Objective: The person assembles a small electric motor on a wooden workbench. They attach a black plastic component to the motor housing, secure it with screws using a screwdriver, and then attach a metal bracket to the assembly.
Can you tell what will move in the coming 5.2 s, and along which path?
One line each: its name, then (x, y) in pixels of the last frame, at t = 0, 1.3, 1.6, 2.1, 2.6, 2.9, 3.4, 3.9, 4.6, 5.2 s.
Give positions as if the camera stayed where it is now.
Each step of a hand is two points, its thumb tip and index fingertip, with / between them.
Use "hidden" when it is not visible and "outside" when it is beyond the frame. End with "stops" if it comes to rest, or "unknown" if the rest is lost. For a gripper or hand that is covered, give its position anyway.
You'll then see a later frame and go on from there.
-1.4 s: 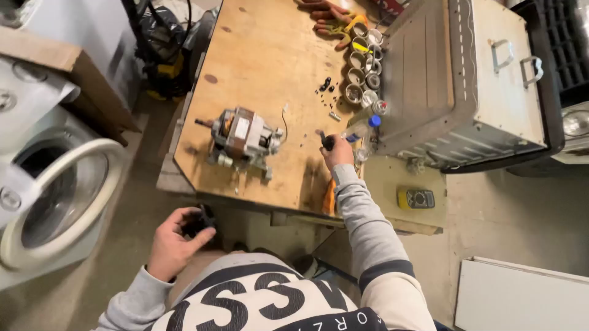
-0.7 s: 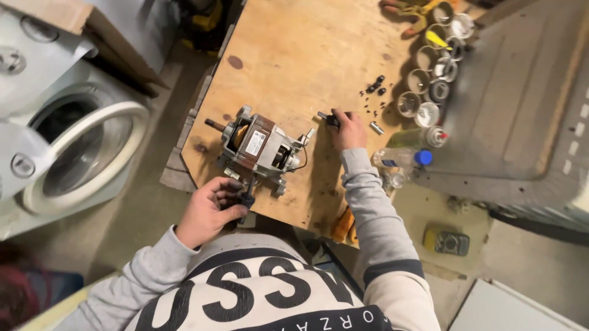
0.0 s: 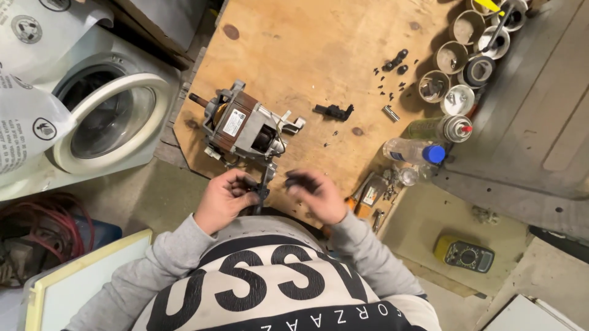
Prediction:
electric motor: (246, 129) (246, 129) (246, 129) (246, 129) (246, 129) (246, 129) (254, 137) (256, 138) (270, 130) (273, 126)
black plastic carbon brush holder: (259, 191) (287, 193) (283, 182) (279, 193) (277, 204) (277, 187) (264, 177) (264, 172) (257, 161) (265, 153)
left hand: (256, 195)/(253, 184) (239, 190)/(229, 182) (238, 194)/(229, 183) (252, 209)/(247, 195) (266, 222)/(271, 201) (237, 156)/(232, 133) (277, 119)/(276, 105) (277, 117)/(272, 106) (266, 161)/(270, 141) (256, 148)/(267, 136)
right hand: (293, 191)/(289, 175) (278, 199)/(286, 177) (277, 190)/(292, 165) (275, 204)/(280, 188) (275, 211)/(279, 195) (270, 194)/(278, 178) (258, 182)/(269, 168) (257, 175)/(270, 163) (250, 168)/(265, 157) (258, 170)/(274, 157)

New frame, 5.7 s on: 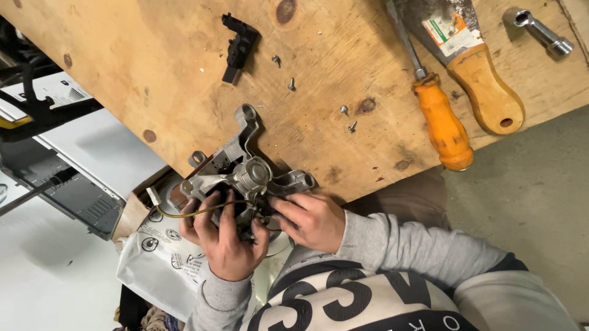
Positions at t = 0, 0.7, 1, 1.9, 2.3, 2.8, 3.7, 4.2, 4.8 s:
electric motor: (230, 186) (228, 187) (226, 189) (228, 188) (229, 188) (229, 190) (230, 194) (254, 189) (254, 194)
left hand: (253, 219)/(230, 195) (252, 221)/(233, 199) (252, 221)/(236, 204) (253, 223)/(237, 205) (255, 223)/(238, 205) (255, 222)/(237, 202) (256, 223)/(225, 205) (254, 199)/(193, 200) (244, 210)/(205, 197)
right hand: (279, 220)/(272, 200) (278, 221)/(272, 200) (271, 219)/(266, 200) (273, 217)/(267, 199) (275, 214)/(270, 198) (290, 218)/(269, 203) (361, 193)/(344, 179) (349, 147)/(355, 139) (332, 188)/(331, 181)

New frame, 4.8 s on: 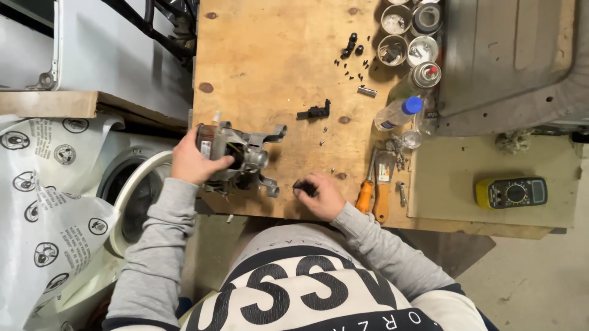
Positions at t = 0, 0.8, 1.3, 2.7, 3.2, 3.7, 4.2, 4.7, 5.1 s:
electric motor: (230, 157) (223, 155) (225, 157) (221, 156) (196, 153) (203, 148) (204, 151) (213, 153) (216, 158)
black plastic carbon brush holder: hidden hidden hidden hidden hidden (212, 178) (218, 180) (221, 182) (224, 184)
left hand: (231, 159)/(204, 126) (229, 159)/(190, 122) (223, 159)/(191, 124) (214, 158)/(193, 125) (194, 166)/(183, 143) (209, 189)/(206, 179) (207, 184)/(207, 176) (214, 182)/(211, 174) (217, 185)/(213, 178)
right hand: (297, 192)/(298, 189) (260, 186)/(259, 179) (237, 185)/(239, 178) (217, 185)/(213, 179) (212, 181)/(217, 176) (233, 198)/(217, 177) (244, 202)/(229, 183) (366, 155)/(374, 135) (381, 90)/(383, 88)

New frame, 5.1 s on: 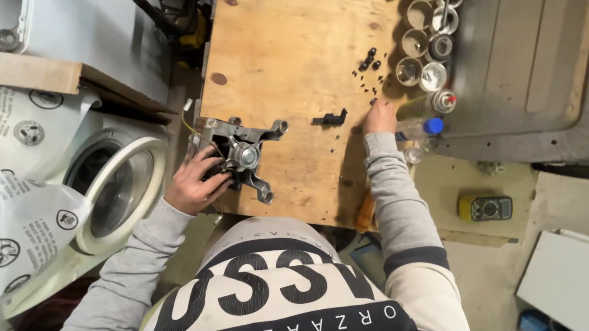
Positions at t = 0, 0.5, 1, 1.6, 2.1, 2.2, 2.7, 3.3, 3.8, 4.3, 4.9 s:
electric motor: (230, 153) (227, 152) (218, 149) stops
chrome socket: (375, 101) (276, 170) (209, 179) (212, 177) (205, 175) (204, 177) (192, 175) (195, 176) (197, 177) stops
right hand: (377, 108)/(378, 106) (296, 177)/(295, 167) (246, 184)/(244, 177) (245, 180)/(252, 175) (240, 180)/(248, 180) (240, 182)/(249, 175) (229, 185)/(235, 175) (234, 182)/(249, 181) (235, 187)/(235, 178) (235, 181)/(243, 179) (227, 188)/(239, 176)

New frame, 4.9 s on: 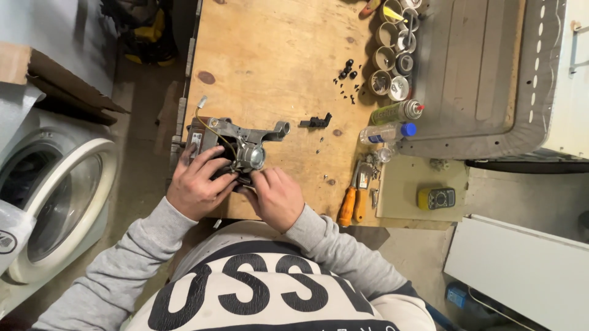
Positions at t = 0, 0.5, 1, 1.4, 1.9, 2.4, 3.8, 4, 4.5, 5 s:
left hand: (233, 180)/(232, 173) (234, 180)/(234, 174) (238, 185)/(217, 165) (247, 187)/(220, 157) (246, 183)/(222, 157) (247, 184)/(224, 155) (248, 186)/(223, 155) (247, 185)/(224, 154) (245, 184)/(234, 170) (244, 184)/(248, 174)
right hand: (241, 191)/(254, 179) (244, 179)/(257, 184) (241, 184)/(254, 185) (252, 193)/(255, 175) (248, 179)/(260, 184) (257, 188)/(257, 173) (258, 188)/(256, 175) (260, 186)/(257, 174) (253, 184)/(256, 173) (252, 188)/(261, 176)

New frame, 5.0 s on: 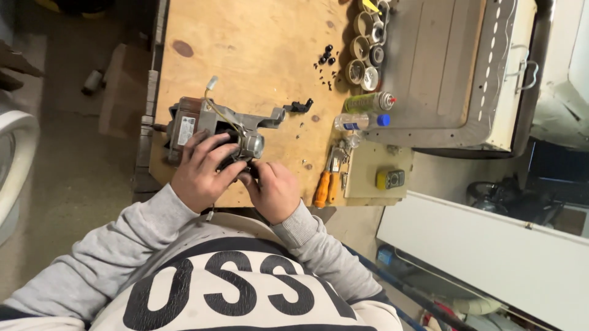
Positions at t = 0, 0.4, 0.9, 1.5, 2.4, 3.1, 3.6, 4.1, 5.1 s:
chrome socket: hidden hidden hidden (313, 180) (294, 170) (276, 172) hidden hidden hidden
left hand: (236, 172)/(241, 161) (239, 179)/(241, 161) (243, 182)/(235, 157) (231, 188)/(210, 158) (259, 205)/(260, 195) (257, 195)/(251, 190) (236, 170)/(230, 165) (235, 163)/(230, 159) (230, 167)/(232, 159)
right hand: (243, 177)/(253, 164) (247, 182)/(248, 166) (240, 174)/(246, 168) (315, 184)/(316, 181) (278, 177)/(288, 176) (263, 176)/(267, 183) (253, 157)/(233, 146) (245, 163)/(220, 149) (243, 164)/(219, 153)

